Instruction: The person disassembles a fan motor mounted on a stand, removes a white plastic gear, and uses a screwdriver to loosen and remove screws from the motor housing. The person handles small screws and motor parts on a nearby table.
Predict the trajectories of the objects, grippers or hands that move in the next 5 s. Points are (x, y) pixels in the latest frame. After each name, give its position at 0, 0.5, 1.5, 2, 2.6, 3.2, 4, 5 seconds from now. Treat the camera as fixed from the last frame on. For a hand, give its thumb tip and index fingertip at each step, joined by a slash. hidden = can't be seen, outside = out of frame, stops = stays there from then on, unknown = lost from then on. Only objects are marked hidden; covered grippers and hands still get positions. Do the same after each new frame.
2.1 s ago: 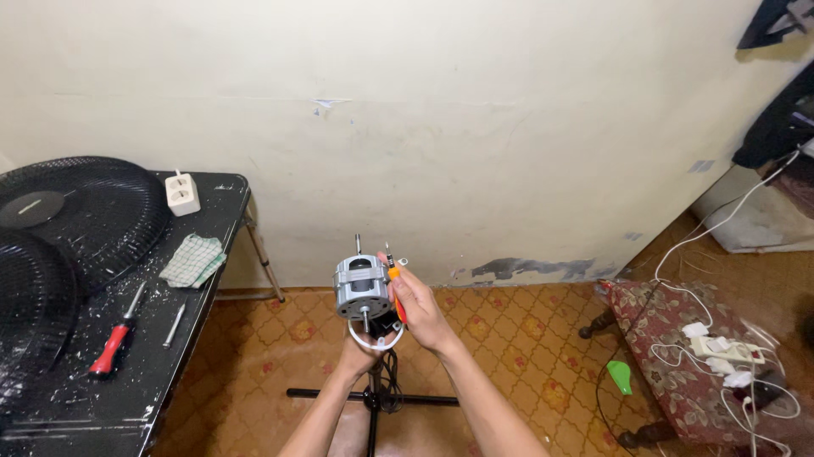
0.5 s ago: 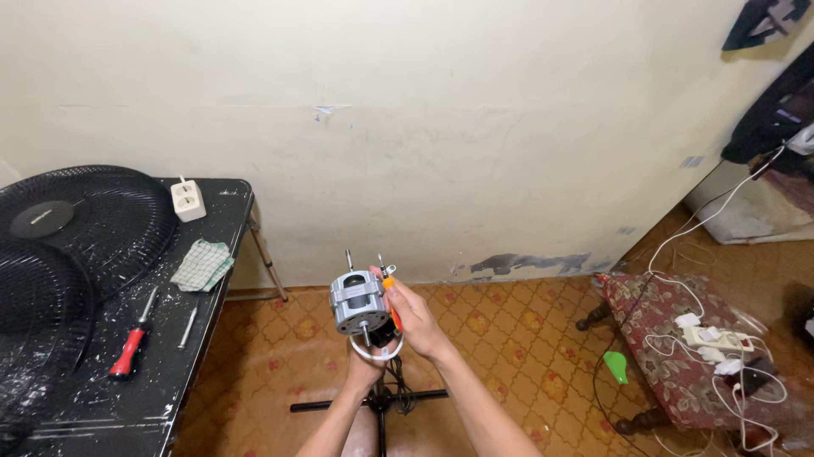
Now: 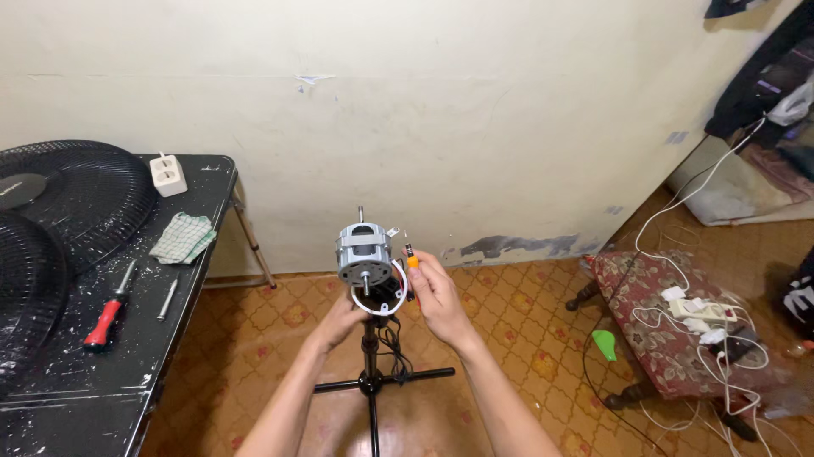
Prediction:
red and orange screwdriver: (412, 263) (408, 279) (407, 282) (408, 281) (409, 287) (413, 265) (414, 253) (413, 253)
silver fan motor: (364, 253) (381, 256) (376, 262) (377, 263) (370, 264) (377, 242) stops
left hand: (376, 309)/(371, 275) (397, 272)/(393, 235) (392, 275)/(390, 246) (396, 276)/(392, 248) (371, 285)/(355, 226) (392, 263)/(360, 238) (394, 261)/(362, 242) (393, 263)/(361, 245)
right hand: (415, 271)/(405, 278) (408, 284)/(401, 300) (415, 284)/(396, 292) (416, 282)/(396, 289) (419, 295)/(409, 293) (430, 266)/(423, 264) (435, 247)/(424, 251) (437, 248)/(422, 252)

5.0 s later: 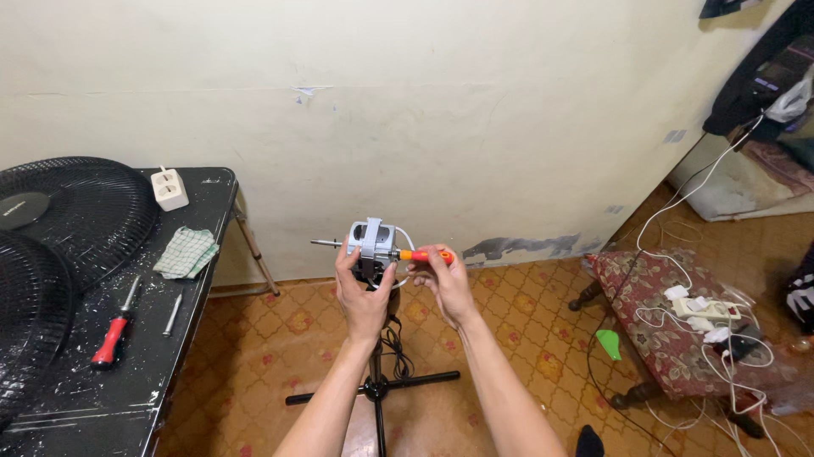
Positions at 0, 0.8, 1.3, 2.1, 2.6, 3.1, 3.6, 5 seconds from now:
right hand: (436, 249)/(420, 254) (416, 262)/(417, 261) (406, 266)/(409, 258) (401, 266)/(410, 260) (404, 268)/(407, 261) (433, 251)/(432, 240) (466, 261)/(446, 237) (447, 277)/(426, 251)

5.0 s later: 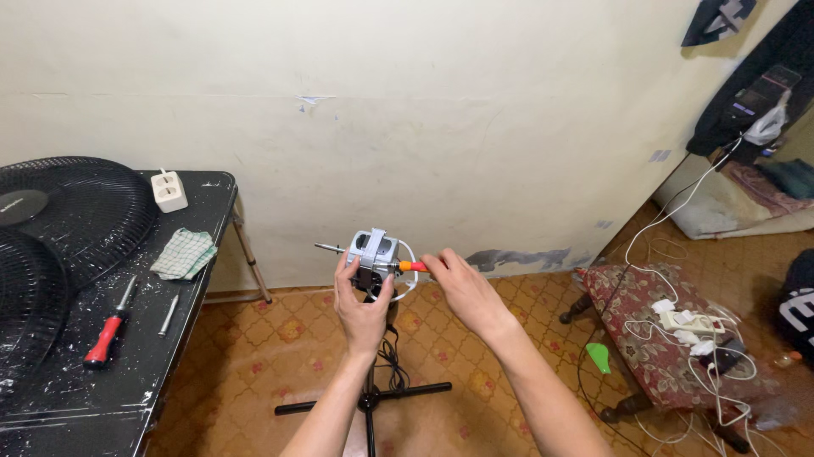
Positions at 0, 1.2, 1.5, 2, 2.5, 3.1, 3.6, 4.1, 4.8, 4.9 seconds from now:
right hand: (445, 282)/(425, 256) (413, 285)/(415, 272) (415, 282)/(415, 270) (416, 277)/(417, 266) (412, 280)/(414, 267) (406, 281)/(413, 269) (405, 281)/(406, 270) (407, 282)/(404, 265) (394, 283)/(389, 259) (384, 277)/(386, 258)

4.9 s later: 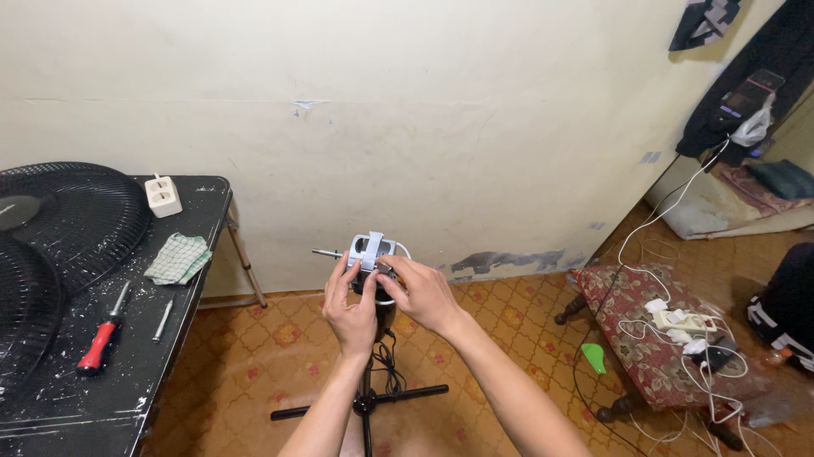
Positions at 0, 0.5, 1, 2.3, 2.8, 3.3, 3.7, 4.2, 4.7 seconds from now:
red and orange screwdriver: (398, 273) (397, 274) (396, 273) (368, 317) (365, 324) (368, 325) (371, 325) (365, 334) (361, 321)
small silver screw: hidden hidden hidden (342, 309) (339, 315) (344, 316) (346, 320) (340, 330) (343, 319)
small silver nut: hidden hidden hidden hidden (343, 340) (359, 353) (348, 346) (341, 346) (357, 348)
left hand: (373, 275)/(358, 262) (371, 276)/(357, 262) (372, 277)/(358, 262) (302, 294)/(319, 304) (312, 303)/(327, 302) (336, 313)/(352, 302) (311, 310)/(345, 295) (296, 304)/(349, 272) (320, 294)/(379, 271)
right hand: (381, 278)/(383, 258) (381, 272)/(383, 259) (385, 275)/(388, 261) (355, 325)/(357, 308) (350, 331)/(347, 313) (355, 321)/(349, 303) (352, 341)/(350, 318) (351, 353)/(348, 329) (366, 337)/(359, 319)

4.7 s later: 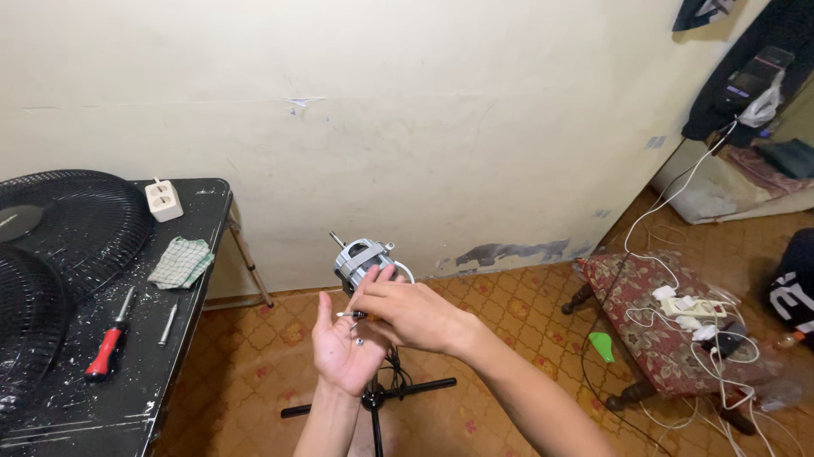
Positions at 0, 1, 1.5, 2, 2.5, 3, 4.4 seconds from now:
red and orange screwdriver: (361, 315) (364, 333) (389, 315) (400, 291) (346, 327) (278, 317) (113, 381)
small silver screw: (343, 314) (348, 334) (353, 328) (304, 316) (273, 334) (143, 394) outside
small silver nut: (359, 341) (362, 330) (363, 325) (315, 312) (284, 329) (158, 383) outside
left hand: (321, 289)/(379, 265) (321, 288)/(377, 263) (305, 288)/(359, 257) (241, 290)/(303, 244) (205, 312)/(270, 261) (42, 393)/(119, 314) outside/(32, 421)
right hand: (366, 330)/(360, 313) (371, 344)/(364, 331) (374, 323)/(364, 300) (399, 293)/(381, 284) (343, 330)/(330, 327) (272, 327)/(268, 304) (111, 381)/(100, 367)

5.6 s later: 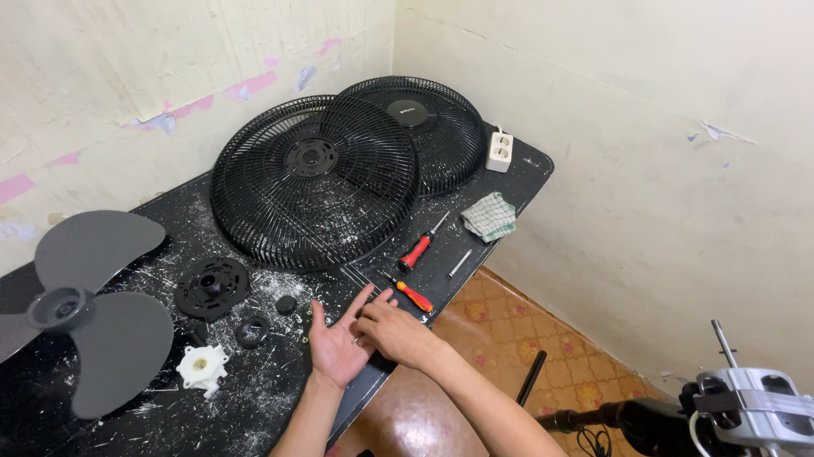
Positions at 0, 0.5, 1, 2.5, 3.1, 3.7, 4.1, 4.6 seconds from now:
small silver screw: hidden hidden hidden (431, 326) (465, 335) (478, 330) (477, 340) (471, 351)
small silver nut: hidden hidden hidden (416, 315) (447, 319) (468, 322) (476, 336) (468, 349)
left hand: (309, 298)/(372, 286) (344, 298)/(374, 287) (366, 306)/(381, 299) (411, 318)/(417, 310) (440, 325)/(446, 315) (454, 323)/(459, 294) (431, 293)/(495, 272) (443, 284)/(485, 288)
right hand: (364, 343)/(357, 332) (370, 317)/(374, 311) (381, 307)/(386, 304) (438, 343)/(442, 329) (467, 346)/(475, 336) (479, 341)/(490, 335) (478, 347)/(486, 340) (472, 358)/(481, 348)

